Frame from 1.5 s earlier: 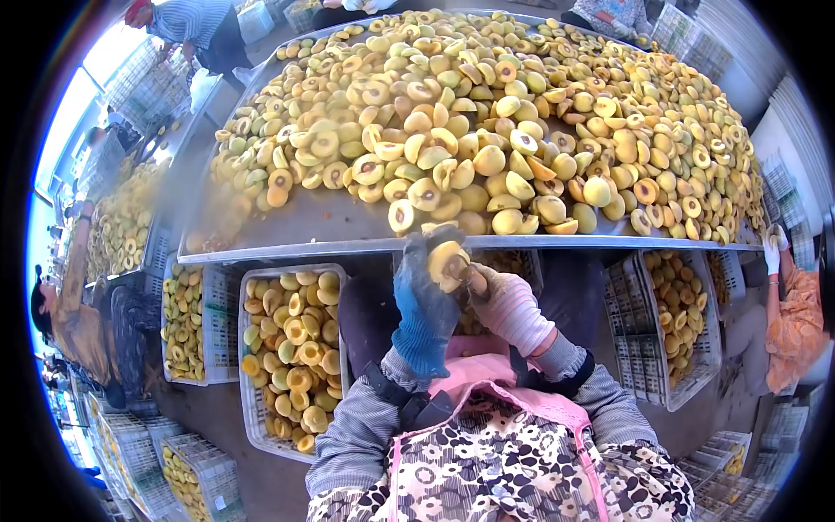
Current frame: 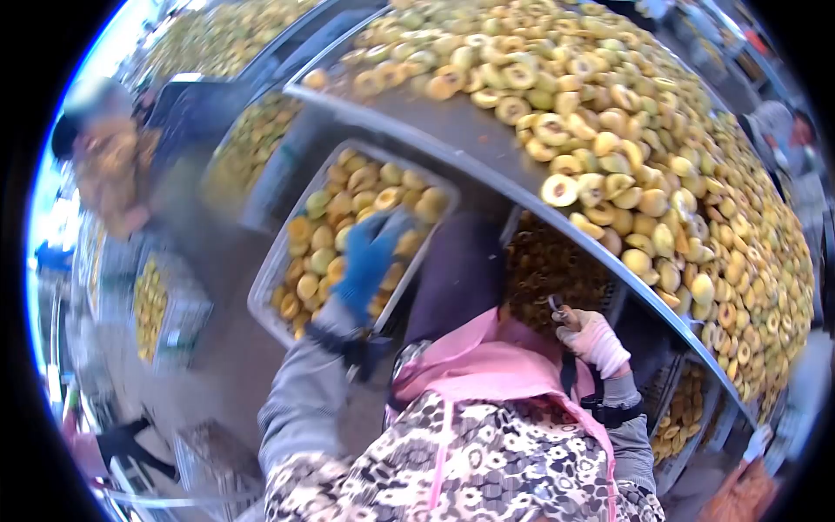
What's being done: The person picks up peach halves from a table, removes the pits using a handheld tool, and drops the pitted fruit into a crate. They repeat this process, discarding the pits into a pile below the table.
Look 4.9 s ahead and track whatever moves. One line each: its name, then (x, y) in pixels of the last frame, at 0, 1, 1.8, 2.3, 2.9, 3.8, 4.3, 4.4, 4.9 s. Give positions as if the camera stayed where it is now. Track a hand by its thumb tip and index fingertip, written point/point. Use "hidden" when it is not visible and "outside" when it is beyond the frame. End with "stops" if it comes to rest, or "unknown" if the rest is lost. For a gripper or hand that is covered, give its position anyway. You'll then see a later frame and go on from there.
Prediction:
metal pitting tool: (560, 309) (606, 264) (594, 324) (589, 315) (589, 310) (612, 273) (600, 293) (597, 295) (592, 339)
yellow peach half: (560, 191) (598, 216) (608, 300) hidden hidden hidden hidden hidden hidden
yellow peach half: hidden hidden hidden hidden hidden (580, 204) (614, 273) (613, 277) (617, 324)
left hand: (403, 215)/(408, 215) (613, 206)/(608, 190) (598, 251)/(611, 255) (374, 274)/(366, 273) (598, 231)/(566, 216) (599, 211)/(587, 174) (628, 265)/(633, 243) (628, 258)/(632, 249) (636, 295)/(641, 304)
right hand: (561, 325)/(559, 315) (597, 285)/(609, 252) (565, 347)/(557, 327) (574, 332)/(565, 322) (577, 325)/(572, 315) (600, 289)/(615, 258) (589, 304)/(603, 276) (587, 305)/(598, 281) (563, 358)/(556, 343)

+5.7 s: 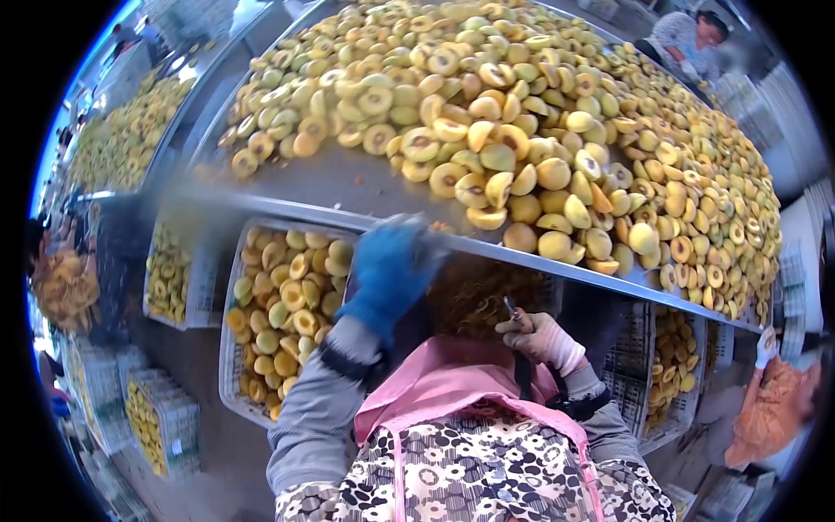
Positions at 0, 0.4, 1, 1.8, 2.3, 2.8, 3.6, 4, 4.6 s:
metal pitting tool: (514, 313) (514, 316) (527, 280) (522, 305) (523, 353) (523, 328) (486, 321) (493, 332) (515, 338)
yellow peach half: (485, 218) (489, 217) (486, 241) (523, 291) (534, 343) hidden hidden hidden hidden
left hand: (439, 240)/(421, 218) (496, 228)/(467, 209) (480, 219)/(481, 203) (544, 288)/(531, 251) (543, 302)/(555, 302) (246, 292)/(250, 284) (316, 263)/(294, 246) (311, 266)/(290, 250) (504, 211)/(492, 184)
right hand: (508, 338)/(501, 329) (506, 337)/(500, 329) (518, 304)/(524, 269) (514, 310)/(516, 296) (495, 371)/(490, 361) (508, 352)/(501, 347) (474, 342)/(471, 338) (488, 349)/(489, 341) (515, 354)/(519, 342)

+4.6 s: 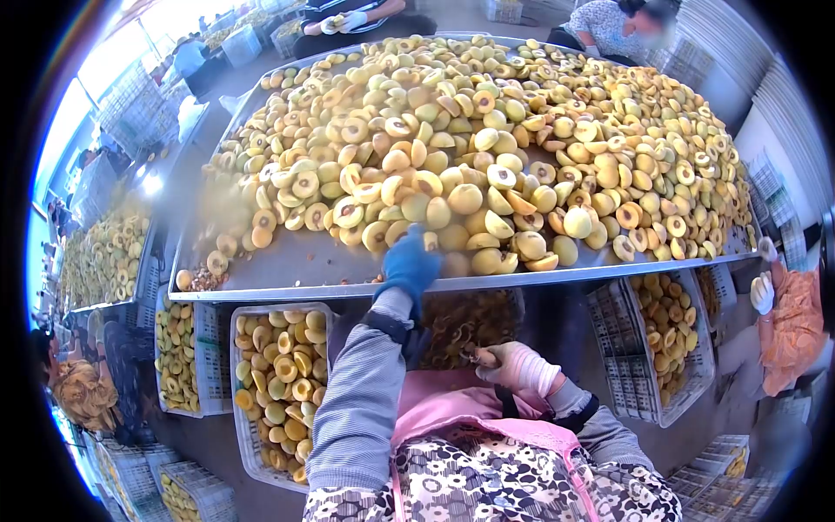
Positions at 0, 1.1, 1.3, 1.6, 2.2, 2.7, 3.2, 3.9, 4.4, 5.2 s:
metal pitting tool: (476, 355) (462, 306) (480, 309) (462, 329) (458, 333) (467, 351) (458, 350) (462, 331) (450, 301) (445, 323)
yellow peach half: (429, 240) (439, 322) (435, 318) (431, 314) (439, 321) (453, 340) hidden hidden hidden hidden
yellow peach half: (377, 236) (377, 236) (377, 236) (377, 236) (377, 236) (377, 236) (377, 236) (382, 243) (407, 287) (421, 305)
left hand: (433, 246)/(416, 226) (433, 307)/(437, 290) (427, 303)/(434, 287) (446, 314)/(430, 278) (448, 304)/(436, 283) (452, 305)/(464, 310) (307, 332)/(312, 338) (385, 246)/(372, 227) (392, 273)/(405, 253) (432, 304)/(413, 276)
right hand: (478, 370)/(483, 358) (455, 324)/(455, 290) (465, 323)/(465, 293) (461, 345)/(461, 306) (457, 341)/(453, 333) (451, 367)/(448, 362) (464, 370)/(461, 366) (461, 344)/(464, 336) (447, 317)/(444, 295) (452, 337)/(445, 302)

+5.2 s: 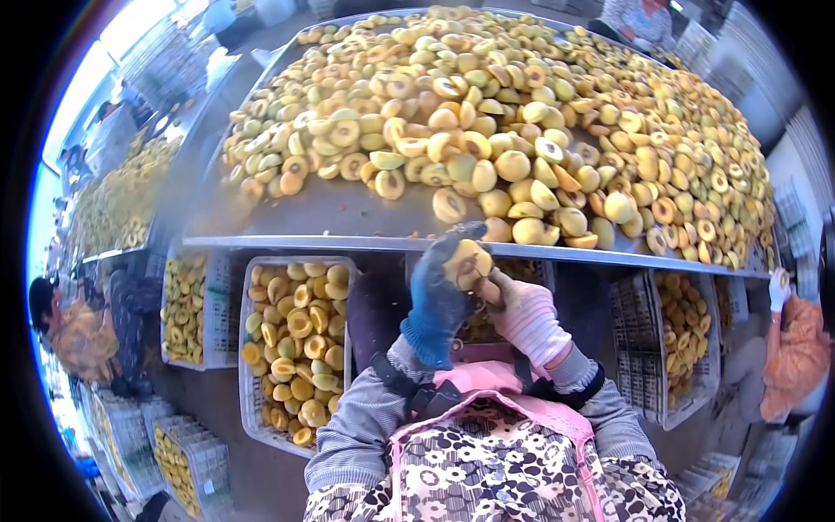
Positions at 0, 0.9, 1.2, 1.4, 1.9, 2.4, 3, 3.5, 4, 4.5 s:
metal pitting tool: (484, 287) (491, 301) (480, 318) (464, 325) (501, 293) (506, 274) (505, 275) (498, 297) (503, 315) (511, 311)
yellow peach half: (467, 264) (486, 278) (482, 293) (456, 297) hidden hidden hidden hidden hidden hidden
yellow peach half with dark pit: (449, 205) (449, 205) (449, 205) (449, 205) (449, 205) (442, 198) (483, 261) (498, 274) (501, 295) hidden
left hand: (479, 264)/(462, 232) (479, 251)/(490, 249) (478, 264)/(495, 265) (459, 278)/(472, 264) (373, 243)/(349, 220) (452, 192)/(444, 180) (496, 264)/(486, 225) (499, 249)/(500, 233) (508, 272)/(512, 267) (310, 313)/(304, 300)
right hand: (490, 303)/(487, 265) (482, 314)/(482, 310) (474, 348)/(453, 340) (452, 338)/(440, 329) (507, 291)/(509, 290) (502, 292)/(500, 274) (498, 288)/(499, 262) (496, 303)/(493, 297) (483, 334)/(471, 318) (513, 321)/(515, 319)

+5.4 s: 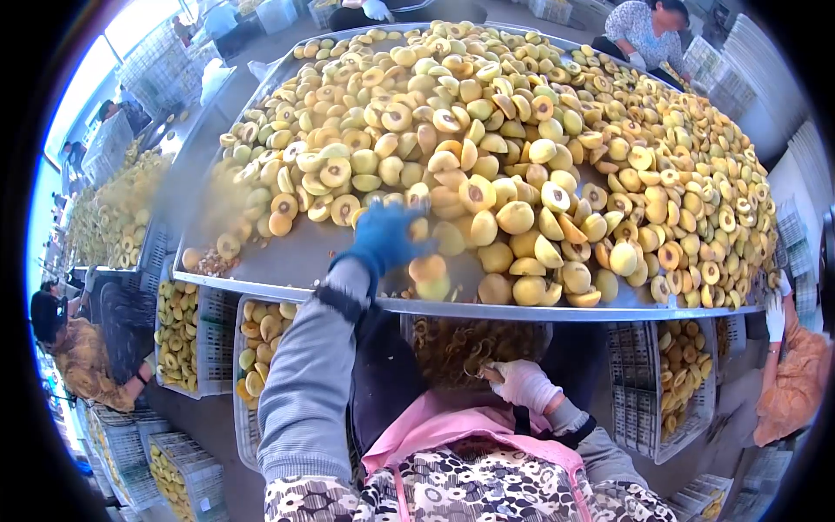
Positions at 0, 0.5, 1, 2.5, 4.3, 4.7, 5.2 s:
metal pitting tool: (485, 372) (484, 380) (494, 358) (479, 378) (482, 400) (503, 361) (504, 348)
orange-yellow peach half: (427, 269) (414, 278) (399, 290) (363, 359) hidden hidden hidden
yellow peach half: hidden hidden hidden (391, 283) (483, 385) hidden hidden
left hand: (434, 241)/(425, 206) (438, 291)/(410, 268) (395, 281)/(403, 263) (362, 337)/(354, 329) (479, 371)/(473, 330) (345, 318)/(327, 303) (405, 258)/(407, 229)
right hand: (488, 373)/(494, 371) (491, 385)/(491, 375) (490, 376)/(491, 345) (483, 398)/(476, 391) (475, 424)/(464, 418) (507, 369)/(515, 368) (500, 365)/(500, 352)

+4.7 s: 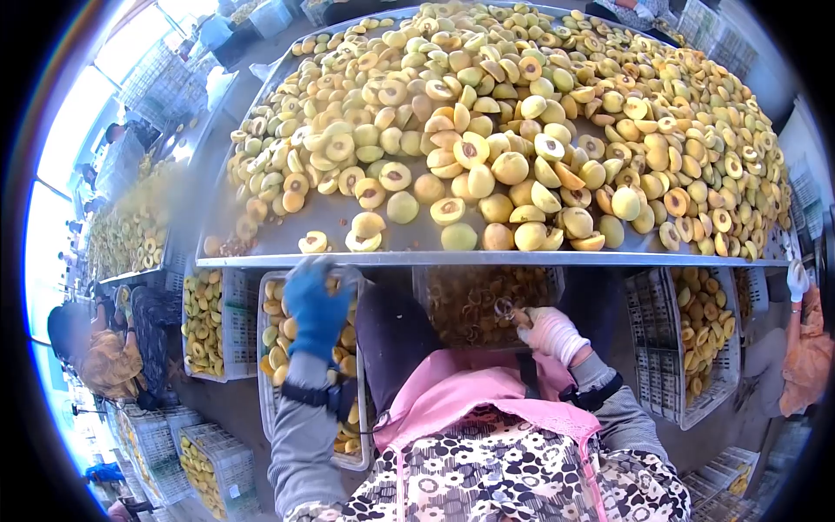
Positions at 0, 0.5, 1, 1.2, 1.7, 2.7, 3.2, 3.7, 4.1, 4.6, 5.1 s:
metal pitting tool: (513, 313) (508, 294) (502, 290) (506, 294) (502, 295) (500, 294) (519, 331) (504, 322) (505, 319) (497, 312) (452, 297)
greenish peach half: (402, 206) (398, 199) (477, 275) (487, 285) (492, 289) (487, 289) (501, 327) hidden hidden hidden hidden
golden peach half: (429, 188) (429, 188) (429, 188) (429, 188) (429, 188) (429, 188) (429, 188) (429, 188) (429, 188) (380, 211) (410, 288)
left hand: (353, 273)/(335, 259) (398, 204)/(401, 181) (488, 274)/(474, 234) (502, 283)/(488, 244) (498, 269)/(489, 249) (512, 279)/(482, 249) (510, 287)/(518, 300) (300, 317)/(312, 316) (406, 220)/(405, 187) (373, 203)/(381, 197) (424, 283)/(401, 252)
right hand: (517, 320)/(526, 321) (505, 311)/(505, 299) (495, 305)/(497, 273) (501, 303)/(505, 275) (501, 298)/(497, 286) (495, 295)/(497, 291) (493, 347)/(486, 345) (512, 330)/(518, 329) (509, 323)/(518, 321) (491, 320)/(493, 308) (447, 313)/(448, 286)

